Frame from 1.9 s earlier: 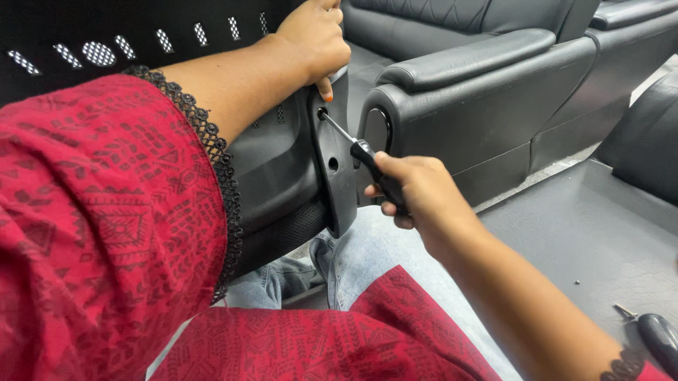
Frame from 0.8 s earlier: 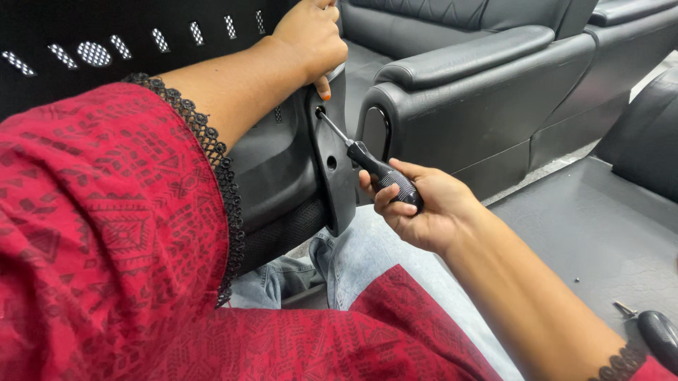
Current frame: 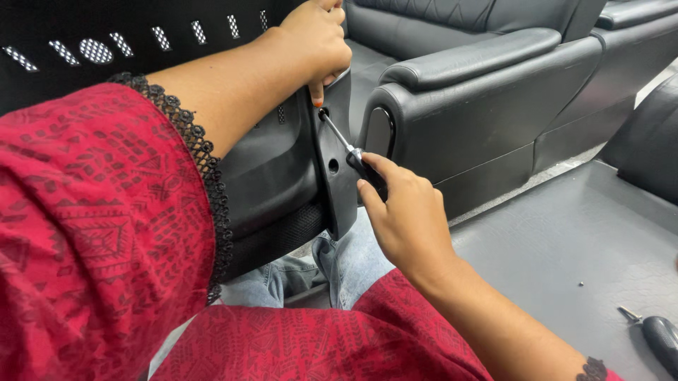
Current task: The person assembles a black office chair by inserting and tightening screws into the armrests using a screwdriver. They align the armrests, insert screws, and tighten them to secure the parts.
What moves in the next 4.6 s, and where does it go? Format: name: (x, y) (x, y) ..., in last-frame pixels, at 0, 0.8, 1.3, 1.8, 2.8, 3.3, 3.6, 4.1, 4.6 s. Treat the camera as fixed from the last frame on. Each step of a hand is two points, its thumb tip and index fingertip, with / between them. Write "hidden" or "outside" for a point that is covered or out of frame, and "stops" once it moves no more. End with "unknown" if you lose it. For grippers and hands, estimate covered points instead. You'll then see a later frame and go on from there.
left hand: (312, 109)/(318, 82) (315, 89)/(314, 71) (307, 106)/(311, 68) (314, 95)/(315, 69) (307, 105)/(312, 65) stops
right hand: (360, 180)/(366, 156) (375, 185)/(384, 158) (385, 159)/(371, 174) (372, 187)/(384, 164) (362, 201)/(368, 178) (357, 170)/(352, 160) (369, 159)/(357, 169) (369, 169)/(360, 171) (354, 163)/(361, 190)

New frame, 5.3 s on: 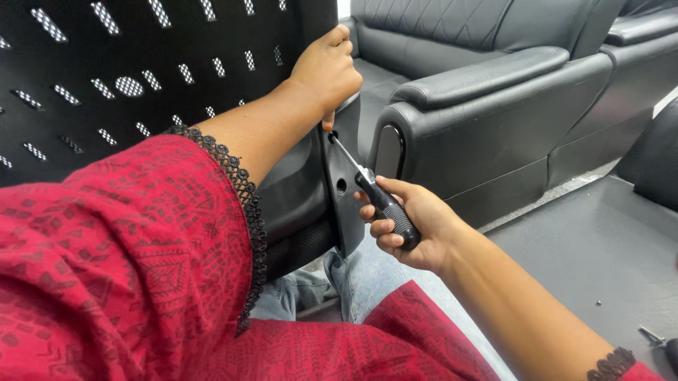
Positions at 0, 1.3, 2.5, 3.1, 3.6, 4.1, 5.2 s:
left hand: (320, 125)/(326, 89) (320, 121)/(328, 100) (317, 121)/(323, 95) (317, 124)/(324, 96) (326, 112)/(327, 96) (310, 125)/(322, 98) (314, 127)/(325, 102)
right hand: (378, 178)/(365, 198) (378, 192)/(389, 191) (373, 204)/(381, 185) (381, 170)/(375, 182) (385, 176)/(381, 191) (372, 213)/(378, 185) (367, 195)/(364, 179)

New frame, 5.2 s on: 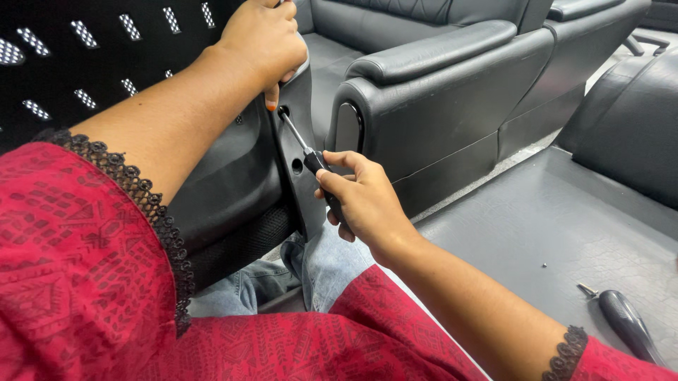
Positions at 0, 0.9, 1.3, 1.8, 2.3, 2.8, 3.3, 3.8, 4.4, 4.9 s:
black-handled screwdriver: (320, 170) (333, 164) (321, 164) (327, 160) (328, 159) (329, 160) (339, 164) (388, 187) (506, 223) (548, 246)
small metal screw: (283, 112) (285, 113) (282, 111) (281, 115) (281, 113) (281, 113) (281, 112) (297, 107) (317, 102) (317, 102)
left hand: (266, 104)/(277, 76) (266, 106)/(279, 77) (265, 105)/(277, 76) (270, 95)/(275, 78) (265, 106)/(272, 78) (267, 98)/(274, 76) (262, 101)/(272, 77) (305, 130)/(303, 115) (462, 223)/(454, 208) (530, 290)/(529, 265)
right hand: (323, 175)/(321, 159) (332, 179)/(337, 156) (316, 173)/(319, 156) (343, 147)/(327, 159) (348, 149)/(328, 162) (350, 155)/(336, 163) (359, 155)/(347, 170) (395, 178)/(391, 192) (496, 230)/(496, 224) (532, 270)/(547, 253)

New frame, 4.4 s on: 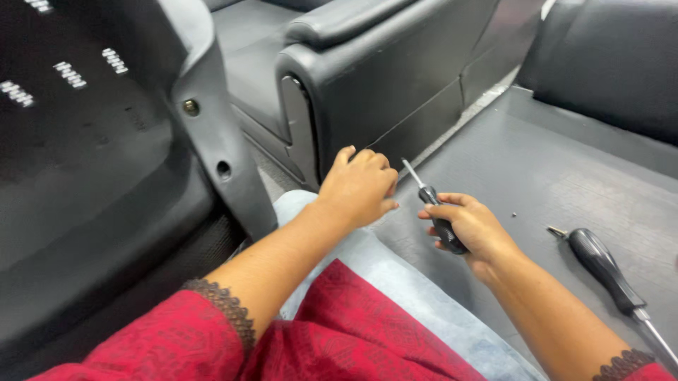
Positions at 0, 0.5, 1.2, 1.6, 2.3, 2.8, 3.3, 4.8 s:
black-handled screwdriver: (433, 204) (485, 213) (477, 224) (476, 222) (441, 225) stops
small metal screw: (557, 232) (557, 232) (516, 221) (494, 215) (427, 209) (373, 204) hidden (216, 158)
left hand: (396, 208)/(385, 195) (479, 257)/(476, 230) (486, 257)/(475, 224) (485, 257)/(473, 225) (450, 249)/(435, 218) (373, 226)/(360, 207) (214, 210)/(232, 219) (209, 192)/(212, 192)
right hand: (431, 208)/(433, 200) (480, 234)/(492, 213) (528, 221)/(520, 207) (512, 218)/(500, 208) (453, 206)/(447, 195) (376, 191)/(379, 186) (228, 172)/(237, 175) (203, 167)/(207, 156)

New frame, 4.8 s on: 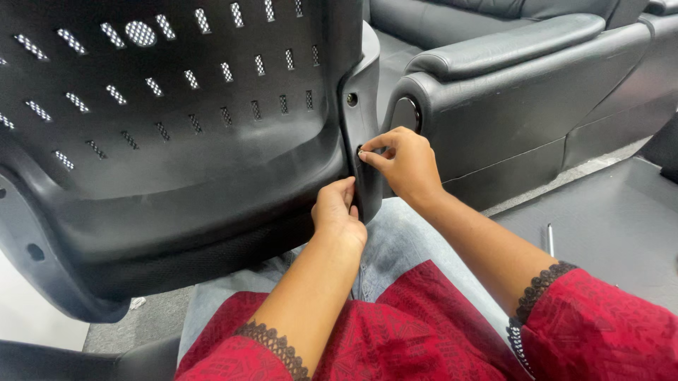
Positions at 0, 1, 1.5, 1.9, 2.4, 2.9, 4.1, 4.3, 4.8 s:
small metal screw: (360, 152) (333, 191) (349, 196) (367, 184) (374, 162) (375, 159) (380, 148) (379, 150) (379, 153)
left hand: (349, 179)/(346, 180) (336, 213)/(320, 221) (349, 220)/(340, 223) (347, 206)/(347, 206) (361, 188)/(358, 188) (354, 185)/(359, 188) (370, 182)/(371, 179) (371, 183)/(369, 178) (370, 187)/(367, 180)
right hand: (362, 157)/(366, 148) (336, 199)/(354, 168) (352, 203)/(354, 180) (370, 187)/(373, 166) (378, 166)/(380, 160) (378, 157)/(381, 157) (382, 149)/(385, 147) (382, 155)/(383, 146) (382, 157)/(383, 151)

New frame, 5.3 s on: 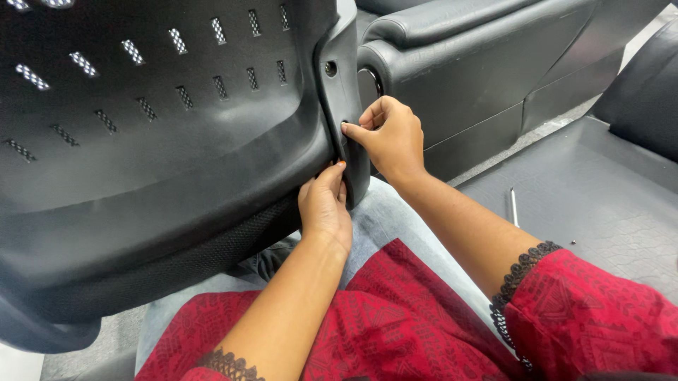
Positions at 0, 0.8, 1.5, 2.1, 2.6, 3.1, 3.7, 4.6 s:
black-handled screwdriver: (516, 220) (516, 220) (530, 244) (507, 237) hidden (429, 166) (419, 152) (418, 149)
left hand: (338, 164)/(339, 157) (342, 152)/(338, 151) (343, 155)/(341, 153) (343, 157)/(339, 154) (336, 155)/(336, 154) (333, 149)/(332, 152) (335, 144)/(341, 144) (340, 147)/(337, 139)
right hand: (344, 125)/(366, 125) (446, 216)/(470, 187) (505, 238)/(512, 209) (481, 246)/(492, 237) (424, 174)/(421, 165) (401, 177)/(402, 162) (398, 175)/(393, 137) (400, 167)/(398, 140)

